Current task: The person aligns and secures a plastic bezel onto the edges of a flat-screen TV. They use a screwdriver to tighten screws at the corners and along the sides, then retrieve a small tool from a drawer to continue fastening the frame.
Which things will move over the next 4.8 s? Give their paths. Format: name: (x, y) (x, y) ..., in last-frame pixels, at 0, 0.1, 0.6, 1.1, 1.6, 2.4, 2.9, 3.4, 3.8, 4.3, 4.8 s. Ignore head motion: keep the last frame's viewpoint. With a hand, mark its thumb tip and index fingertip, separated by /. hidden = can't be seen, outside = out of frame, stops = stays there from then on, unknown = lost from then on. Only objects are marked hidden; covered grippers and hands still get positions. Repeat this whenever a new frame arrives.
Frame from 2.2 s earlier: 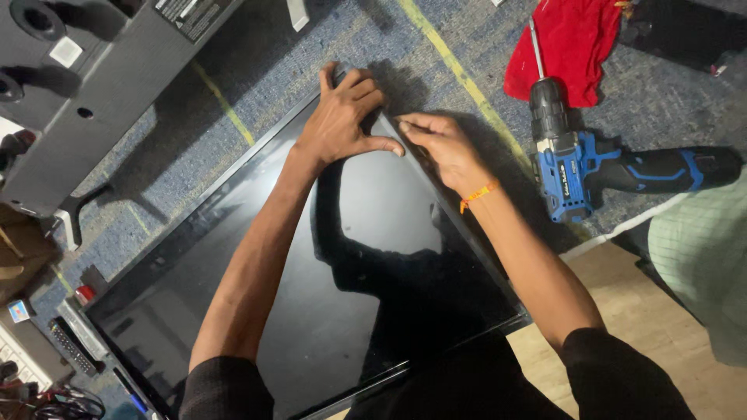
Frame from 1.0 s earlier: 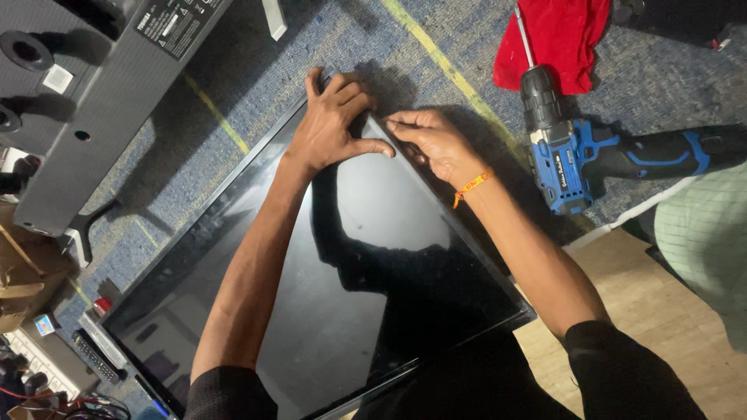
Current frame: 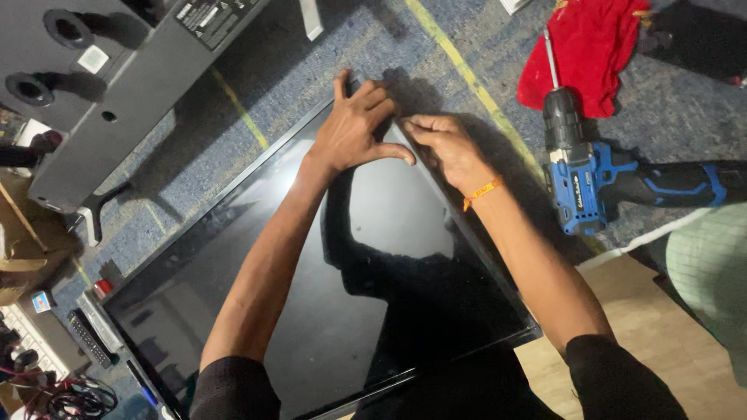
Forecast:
small yellow and black screwdriver: hidden hidden hidden hidden hidden (384, 38) hidden hidden hidden (376, 40) (397, 17)
left hand: (414, 166)/(393, 115) (415, 166)/(395, 111) (418, 166)/(395, 111) (364, 77)/(350, 74) (362, 73)/(353, 75) (364, 85)/(347, 83) (373, 89)/(356, 87) (382, 92)/(364, 88) (388, 93)/(366, 85) (377, 86)/(352, 76) (356, 102)/(328, 98)
right hand: (403, 125)/(396, 125) (405, 122)/(397, 123) (410, 118)/(410, 112) (386, 95)/(376, 94) (381, 77)/(375, 72) (370, 46)/(364, 42) (367, 77)/(365, 86) (370, 75)/(371, 85) (374, 76)/(377, 86) (375, 41)/(368, 38) (358, 80)/(351, 64)

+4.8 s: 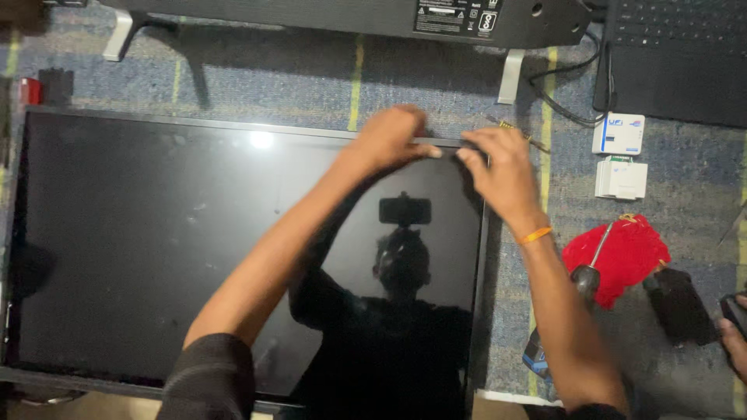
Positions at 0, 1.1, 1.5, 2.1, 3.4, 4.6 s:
left hand: (437, 156)/(415, 132) (397, 153)/(387, 140) (390, 148)/(376, 139) (392, 144)/(374, 135) (426, 163)/(417, 149) (406, 157)/(383, 146)
right hand: (464, 149)/(467, 134) (411, 146)/(405, 138) (401, 149)/(401, 134) (513, 116)/(516, 115) (452, 155)/(442, 157) (455, 153)/(446, 154)

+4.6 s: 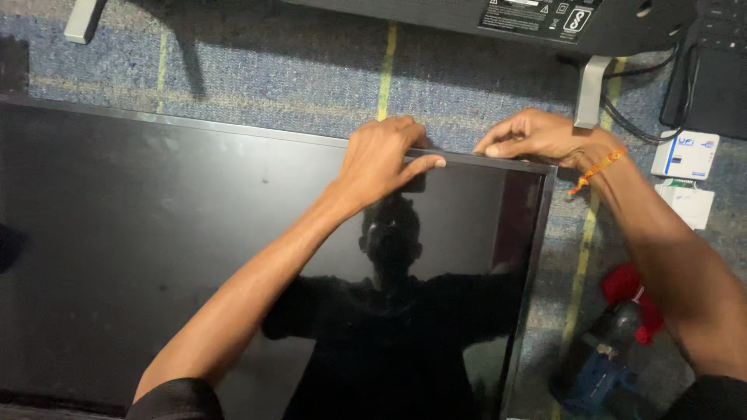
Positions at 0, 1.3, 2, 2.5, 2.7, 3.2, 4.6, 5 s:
left hand: (444, 167)/(416, 149) (440, 165)/(414, 150) (441, 167)/(416, 150) (430, 164)/(400, 146) (398, 158)/(370, 147) (400, 161)/(374, 148) (370, 152)/(346, 140) (332, 144)/(307, 131)
right hand: (491, 156)/(478, 154) (460, 149)/(448, 152) (449, 152)/(437, 152) (433, 148)/(422, 147) (422, 148)/(410, 150) (412, 147)/(401, 141) (376, 136)/(367, 132) (362, 134)/(351, 137)

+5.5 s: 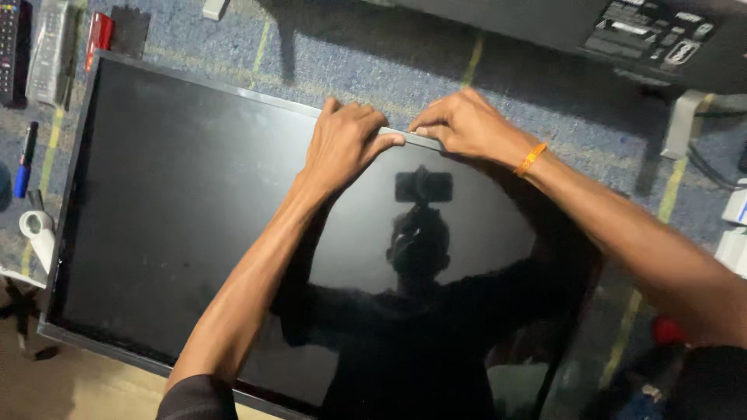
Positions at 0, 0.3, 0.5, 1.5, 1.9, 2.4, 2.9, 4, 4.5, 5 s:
small yellow and black screwdriver: hidden (435, 100) (456, 98) (470, 92) (425, 94) hidden hidden hidden hidden hidden
left hand: (403, 144)/(381, 129) (402, 142)/(380, 125) (405, 143)/(379, 124) (413, 126)/(389, 110) (368, 121)/(352, 104) (366, 130)/(348, 113) (367, 131)/(352, 114) (323, 119)/(306, 107) stops
right hand: (423, 130)/(415, 126) (423, 105)/(424, 93) (447, 124)/(452, 98) (452, 92)/(476, 71) (402, 89)/(409, 86) (380, 120)/(374, 129) (379, 119)/(377, 117) (369, 116)/(369, 131) (366, 120)/(361, 131) (365, 122)/(358, 124)

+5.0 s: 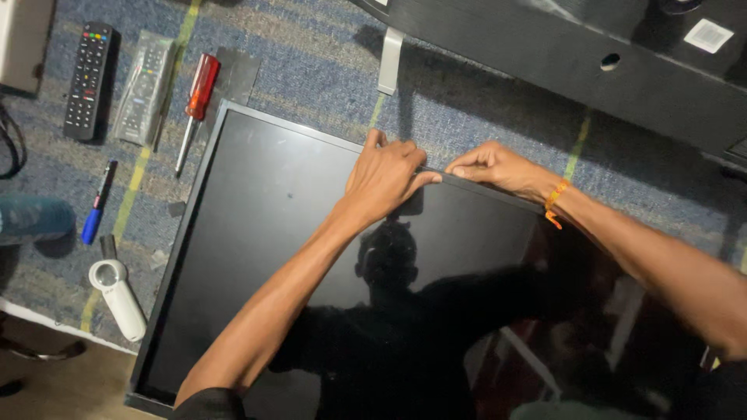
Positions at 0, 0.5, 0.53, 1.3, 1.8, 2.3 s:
left hand: (441, 180)/(416, 167) (440, 180)/(417, 166) (440, 180)/(417, 166) (437, 182)/(419, 160) (384, 157)/(360, 140) (385, 271)/(381, 259)
right hand: (455, 176)/(442, 175) (448, 175)/(436, 178) (448, 175)/(436, 178) (434, 162)/(427, 160) (465, 122)/(471, 116) (399, 293)/(428, 235)

